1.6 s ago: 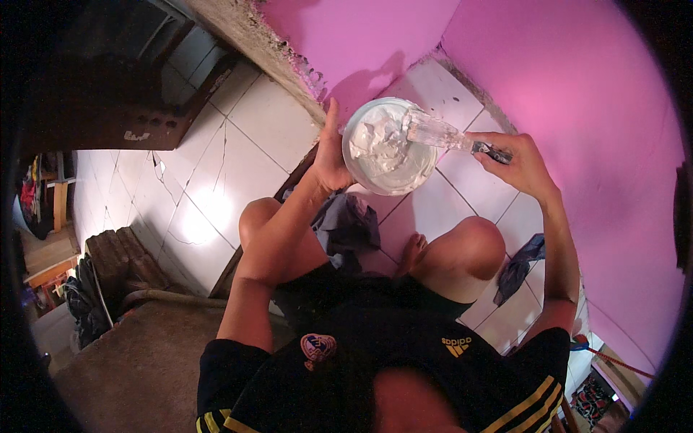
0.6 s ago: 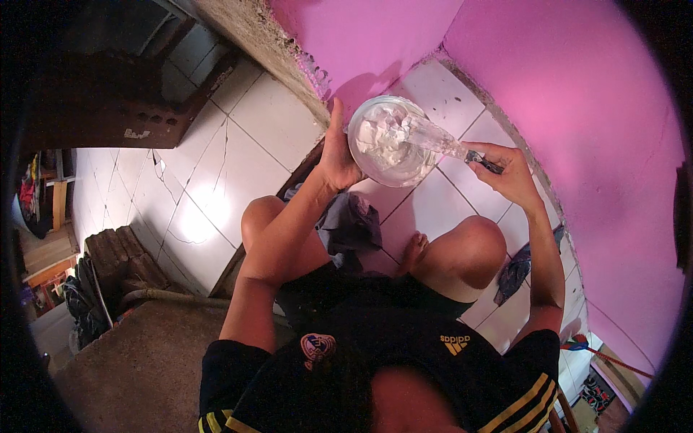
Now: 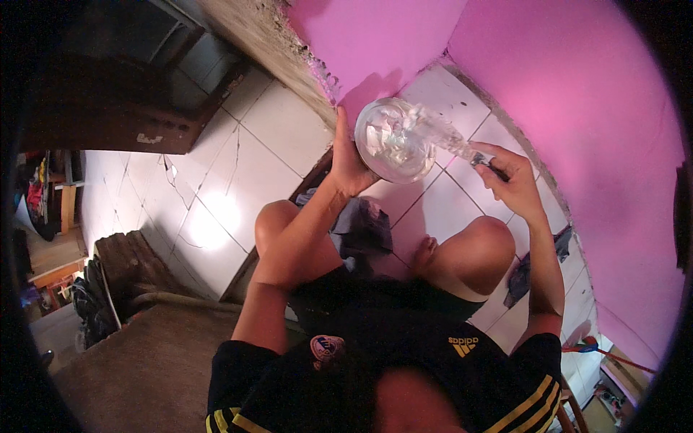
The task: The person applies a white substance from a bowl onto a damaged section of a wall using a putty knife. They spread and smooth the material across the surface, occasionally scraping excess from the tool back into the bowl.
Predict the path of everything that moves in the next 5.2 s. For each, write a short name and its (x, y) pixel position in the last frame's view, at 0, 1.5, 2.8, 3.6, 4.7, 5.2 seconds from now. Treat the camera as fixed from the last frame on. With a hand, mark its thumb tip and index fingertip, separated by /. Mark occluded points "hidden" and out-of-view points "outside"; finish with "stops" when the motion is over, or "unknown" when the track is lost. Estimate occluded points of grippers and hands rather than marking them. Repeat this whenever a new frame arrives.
round bowl of white putty: (395, 141) (263, 143) (260, 143) (263, 141) stops
putty knife with dark handle: (460, 147) (352, 135) (336, 137) (333, 140) (367, 129) (389, 135)
left hand: (338, 107)/(395, 110) (213, 159)/(241, 129) (212, 159)/(239, 130) (214, 157)/(241, 127) stops
right hand: (479, 169)/(472, 148) (354, 158)/(356, 134) (328, 166)/(342, 133) (326, 169)/(337, 135) (371, 157)/(369, 134) (392, 157)/(391, 134)

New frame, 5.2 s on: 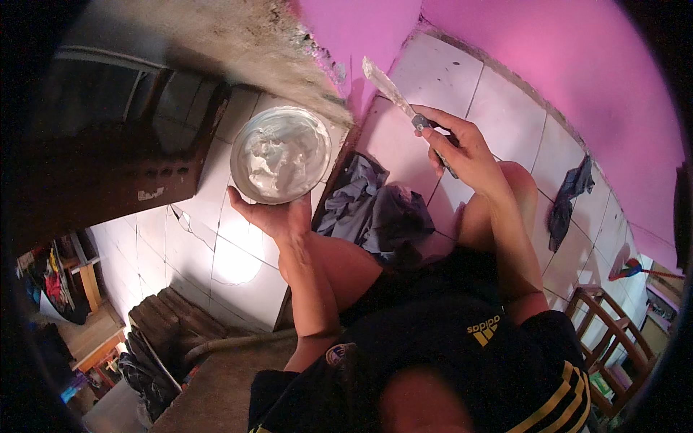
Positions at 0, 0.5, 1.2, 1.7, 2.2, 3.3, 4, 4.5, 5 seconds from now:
putty knife with dark handle: (410, 113) (387, 109) (361, 127) (354, 126) (356, 131) (351, 134) (387, 109) (388, 107) (375, 115)
right hand: (422, 134)/(411, 111) (406, 133)/(391, 115) (363, 156)/(363, 126) (356, 154)/(358, 123) (359, 160)/(361, 129) (351, 163)/(352, 130) (401, 127)/(389, 109) (399, 126)/(388, 103) (390, 143)/(379, 116)

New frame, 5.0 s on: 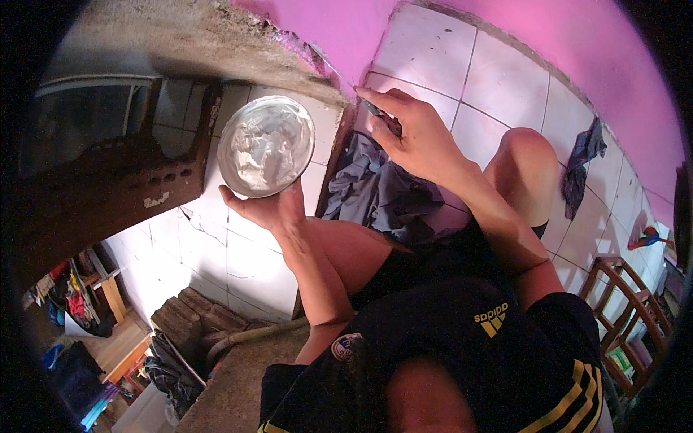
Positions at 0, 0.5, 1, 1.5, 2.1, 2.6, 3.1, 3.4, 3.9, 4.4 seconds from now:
round bowl of white putty: (266, 146) (266, 148) (266, 148) (266, 148) (266, 147) (267, 148) (267, 149) (267, 149) (296, 139) (330, 136)
putty knife with dark handle: (356, 91) (369, 74) (384, 77) (376, 71) (389, 80) (371, 80) (377, 88) (386, 96) (425, 115) (450, 126)
right hand: (377, 118)/(361, 91) (390, 102)/(374, 75) (403, 102)/(389, 79) (398, 89)/(382, 70) (405, 98)/(391, 78) (392, 100)/(377, 80) (396, 109)/(384, 89) (408, 112)/(394, 96) (458, 120)/(426, 102) (473, 120)/(442, 111)

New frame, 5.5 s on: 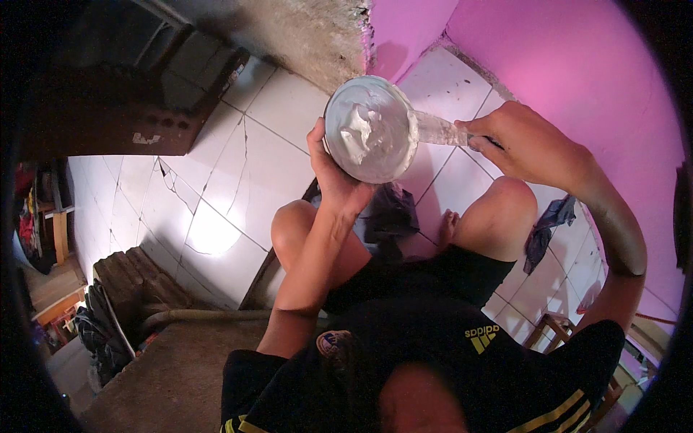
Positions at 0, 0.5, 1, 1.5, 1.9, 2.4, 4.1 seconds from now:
round bowl of white putty: (370, 130) (370, 135) (370, 133) (374, 129) (377, 130) (365, 129) (343, 121)
putty knife with dark handle: (457, 135) (457, 162) (455, 181) (460, 152) (461, 152) (455, 152) (404, 111)
left hand: (319, 120)/(365, 104) (321, 127)/(362, 107) (323, 126)/(362, 109) (298, 130)/(365, 105) (299, 129)/(369, 107) (296, 129)/(358, 104) (286, 127)/(329, 100)
right hand: (479, 142)/(460, 130) (475, 169)/(458, 160) (473, 185)/(452, 173) (487, 171)/(468, 140) (484, 174)/(470, 145) (479, 172)/(462, 148) (399, 127)/(408, 112)

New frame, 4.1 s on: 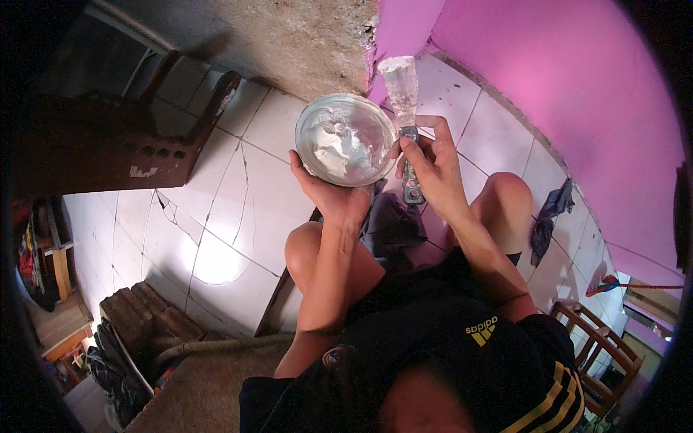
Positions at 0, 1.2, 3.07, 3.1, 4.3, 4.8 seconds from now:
putty knife with dark handle: (406, 124) (400, 124) (405, 101) (411, 101) (448, 83) (440, 83)
right hand: (404, 141)/(410, 125) (391, 142)/(407, 123) (403, 98)/(405, 90) (410, 98)/(410, 90) (459, 87)/(445, 76) (451, 88)/(437, 80)

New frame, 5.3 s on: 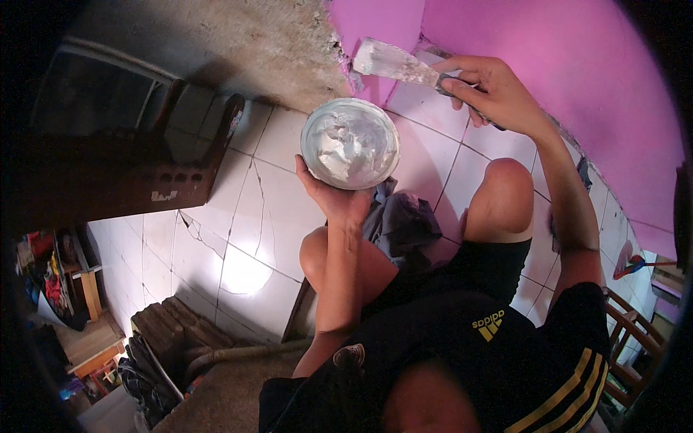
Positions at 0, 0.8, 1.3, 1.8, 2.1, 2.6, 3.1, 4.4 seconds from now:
putty knife with dark handle: (432, 78) (425, 92) (424, 75) (423, 49) (423, 35) (453, 73) (415, 52) (397, 32)
right hand: (445, 84)/(434, 72) (435, 96)/(429, 96) (429, 76)/(423, 77) (424, 34)/(424, 52) (432, 23)/(440, 40) (472, 90)/(460, 76) (443, 52)/(454, 55) (408, 24)/(434, 27)

